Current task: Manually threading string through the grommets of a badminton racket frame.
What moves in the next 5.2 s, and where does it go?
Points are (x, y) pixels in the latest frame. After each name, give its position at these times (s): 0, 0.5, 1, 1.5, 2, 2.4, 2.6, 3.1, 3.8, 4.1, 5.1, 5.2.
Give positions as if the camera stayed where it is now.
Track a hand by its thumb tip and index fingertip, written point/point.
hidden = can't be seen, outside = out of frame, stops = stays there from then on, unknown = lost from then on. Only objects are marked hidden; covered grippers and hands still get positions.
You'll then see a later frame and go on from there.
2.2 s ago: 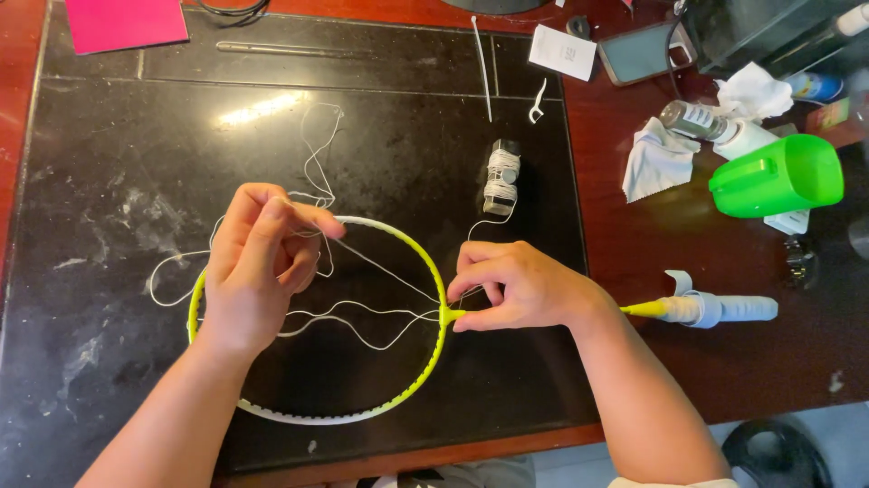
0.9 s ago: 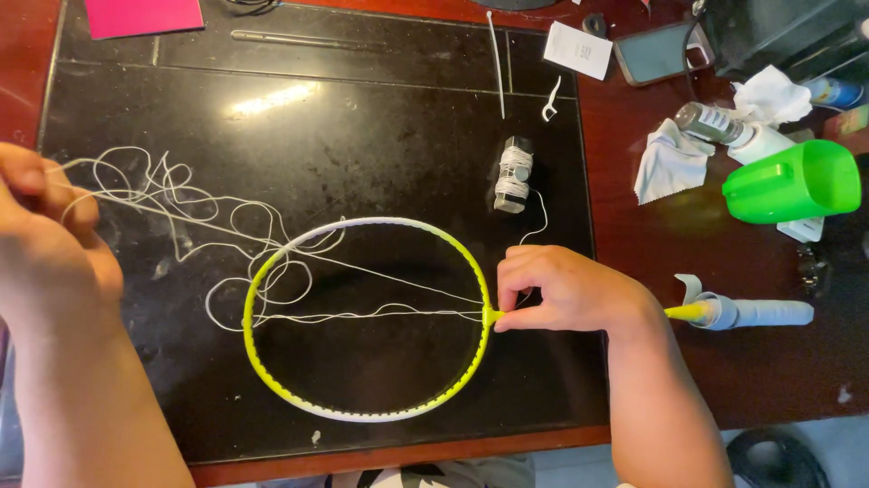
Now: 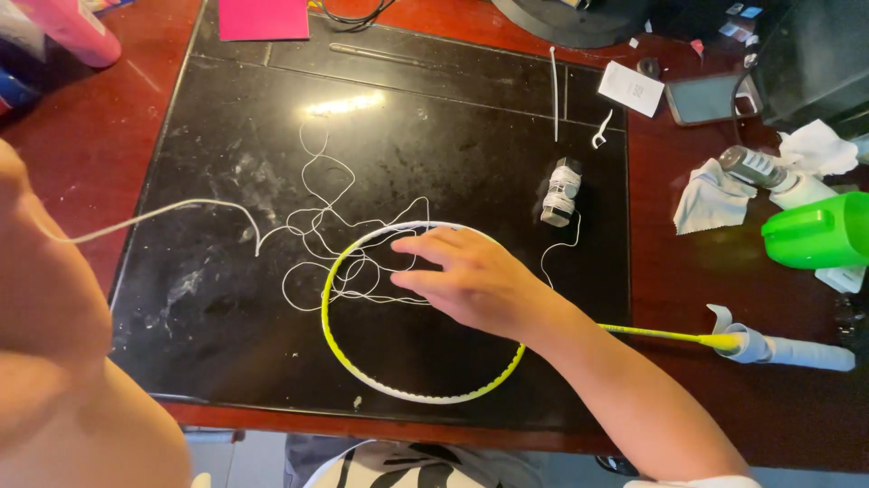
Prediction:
long white racket string: (347, 247) (375, 267) (453, 206) (410, 297) (403, 298) (409, 313) (407, 331) (403, 338) (392, 336) (389, 335) (381, 333) (362, 320)
right hand: (419, 288)/(396, 265) (675, 146)/(661, 155) (818, 212)/(789, 219) (411, 277)/(414, 247) (410, 260)/(405, 243) (392, 278)/(384, 271) (370, 289)/(367, 280) (363, 290)/(360, 283) (353, 295)/(349, 285) (352, 297)/(347, 284) (352, 300)/(346, 289) (350, 302)/(347, 291)

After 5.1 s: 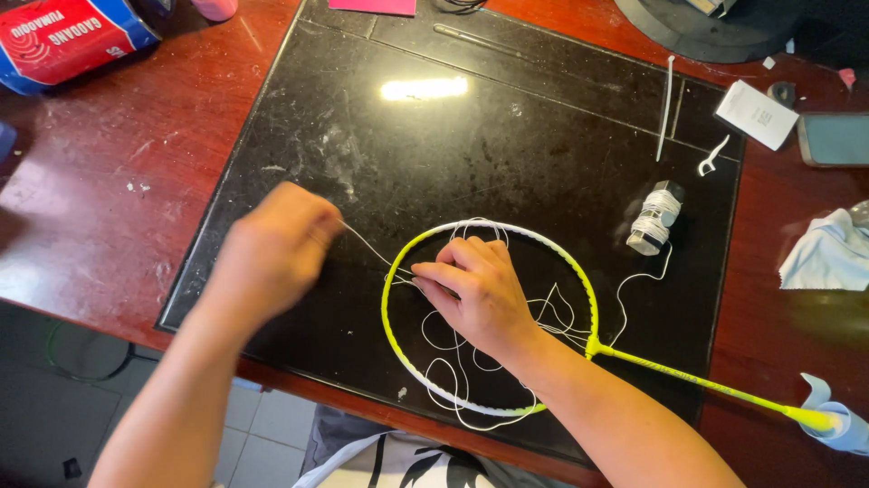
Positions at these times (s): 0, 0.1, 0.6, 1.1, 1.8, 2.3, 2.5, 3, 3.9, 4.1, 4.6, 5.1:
long white racket string: (441, 323) (425, 306) (419, 309) (418, 306) (382, 274) (405, 279) (404, 280) (410, 284) (424, 290) (399, 286) (379, 272) (389, 244)
left hand: (335, 224)/(329, 219) (227, 167)/(220, 171) (381, 276)/(390, 247) (377, 274)/(383, 259) (185, 184)/(173, 183) (376, 278)/(376, 263) (377, 275)/(374, 267) (377, 273)/(374, 267) (371, 267)/(367, 262) (314, 240)/(315, 238) (124, 180)/(110, 180) (362, 268)/(375, 252)
right hand: (417, 284)/(415, 272) (416, 285)/(415, 274) (415, 286)/(413, 274) (417, 288)/(413, 273) (413, 288)/(415, 276) (422, 280)/(422, 273) (428, 277)/(429, 272) (426, 296)/(425, 282) (474, 270)/(478, 278) (462, 264)/(465, 271) (433, 274)/(441, 271) (419, 297)/(422, 289)

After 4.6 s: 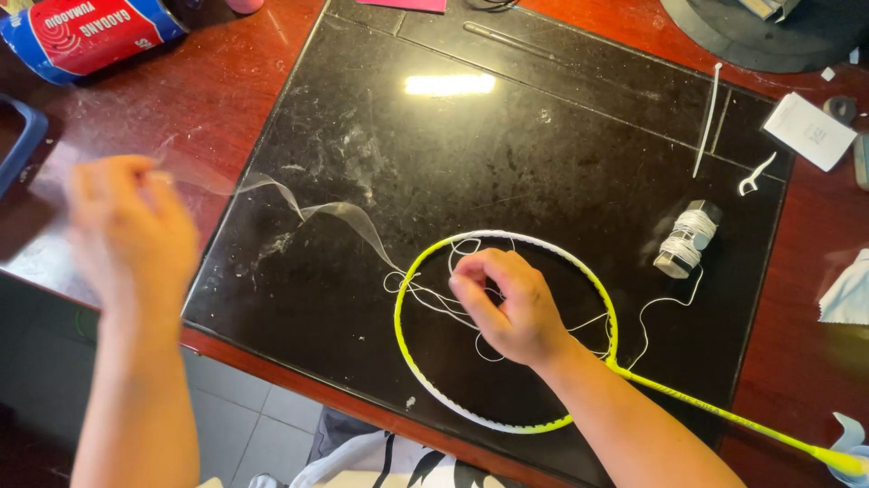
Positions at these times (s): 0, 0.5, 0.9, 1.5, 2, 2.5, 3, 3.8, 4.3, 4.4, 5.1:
long white racket string: (401, 275) (411, 250) (416, 276) (383, 263) (365, 205) (348, 241) (402, 253) (328, 240) (328, 242) (329, 250) (384, 260)
left hand: (158, 176)/(145, 175) (383, 273)/(397, 257) (386, 268)/(383, 259) (127, 172)/(123, 178) (395, 279)/(403, 261) (176, 168)/(173, 173) (395, 286)/(407, 261) (119, 168)/(114, 181) (103, 161)/(75, 166) (173, 201)/(129, 192) (353, 234)/(325, 219)
right hand: (455, 284)/(463, 281) (439, 306)/(442, 299) (507, 256)/(503, 259) (438, 298)/(450, 293) (440, 296)/(446, 288) (438, 294)/(447, 284) (438, 295)/(445, 278) (438, 295)/(443, 279) (440, 291)/(457, 288) (439, 291)/(453, 279) (441, 285)/(437, 272)

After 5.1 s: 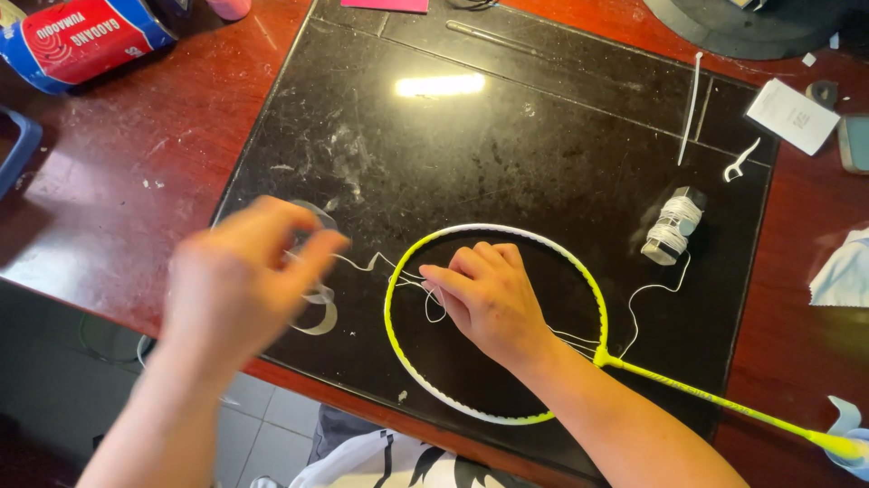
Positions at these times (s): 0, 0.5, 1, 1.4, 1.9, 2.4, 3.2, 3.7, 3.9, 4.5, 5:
yellow and white badminton racket: (602, 357) (601, 356) (603, 357) (603, 352) (602, 350) (606, 354) (607, 353) (605, 352) (605, 355) (609, 359) (617, 365)
long white racket string: (369, 266) (376, 255) (334, 234) (333, 233) (322, 241) (342, 279) (430, 292) (418, 286) (406, 287) (402, 287) (401, 291)
left hand: (337, 241)/(310, 227) (363, 248)/(352, 246) (241, 181)/(233, 193) (228, 175)/(215, 189) (172, 191)/(166, 205) (242, 217)/(254, 147) (443, 277)/(437, 270) (418, 257)/(426, 245) (403, 256)/(406, 247) (390, 264)/(388, 256) (391, 272)/(392, 263)
right hand: (428, 288)/(424, 276) (430, 291)/(420, 270) (428, 290)/(422, 270) (431, 290)/(423, 271) (434, 285)/(423, 267) (439, 285)/(429, 270) (448, 268)/(458, 259) (465, 248)/(469, 226) (465, 253)/(467, 222) (472, 234)/(473, 226) (477, 231)/(480, 225)

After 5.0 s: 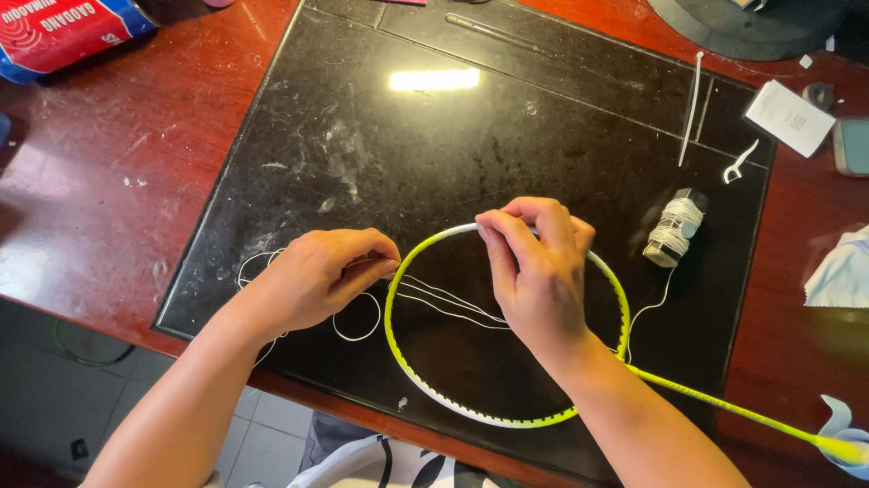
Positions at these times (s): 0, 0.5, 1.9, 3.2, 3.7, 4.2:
yellow and white badminton racket: (621, 363) (621, 374) (619, 376) (631, 349) (608, 345) (615, 345)
long white racket string: (401, 287) (401, 292) (400, 294) (478, 284) (426, 260) (434, 264)
left hand: (390, 268)/(391, 259) (383, 279)/(384, 264) (401, 270)/(411, 252) (413, 230)/(413, 215) (593, 335)/(616, 320) (600, 338)/(599, 330)
right hand: (480, 227)/(483, 221) (489, 234)/(491, 227) (432, 290)/(437, 270) (629, 340)/(624, 332) (621, 331)/(614, 327) (650, 310)/(626, 287)

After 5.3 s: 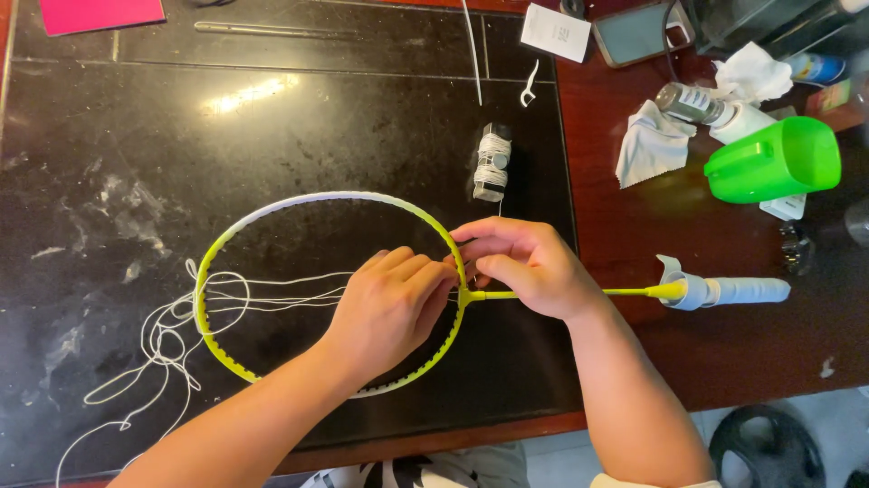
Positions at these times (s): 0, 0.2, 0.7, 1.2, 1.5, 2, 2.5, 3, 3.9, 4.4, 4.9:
yellow and white badminton racket: (466, 296) (463, 296) (461, 295) (457, 307) (462, 300) (477, 320) (483, 318) (480, 300) (479, 302) (478, 304) (472, 306)
long white racket string: (251, 293) (250, 292) (249, 289) (340, 307) (343, 300) (347, 313) (350, 311) (357, 296) (381, 295) (375, 298) (408, 296)
left hand: (447, 289)/(442, 283) (448, 286)/(443, 277) (449, 286)/(444, 280) (329, 211)/(291, 161) (283, 240)/(266, 226) (273, 250)/(271, 243) (274, 243)/(271, 236) (276, 218)/(287, 225) (270, 224)/(278, 225) (269, 225)/(278, 223) (272, 231)/(281, 237)
right hand: (484, 259)/(457, 238) (481, 280)/(451, 240) (469, 280)/(447, 237) (469, 276)/(444, 251) (498, 251)/(481, 237) (636, 206)/(639, 187) (560, 250)/(545, 252) (615, 213)/(576, 192) (617, 177)/(631, 144) (520, 260)/(521, 254) (643, 151)/(664, 127)

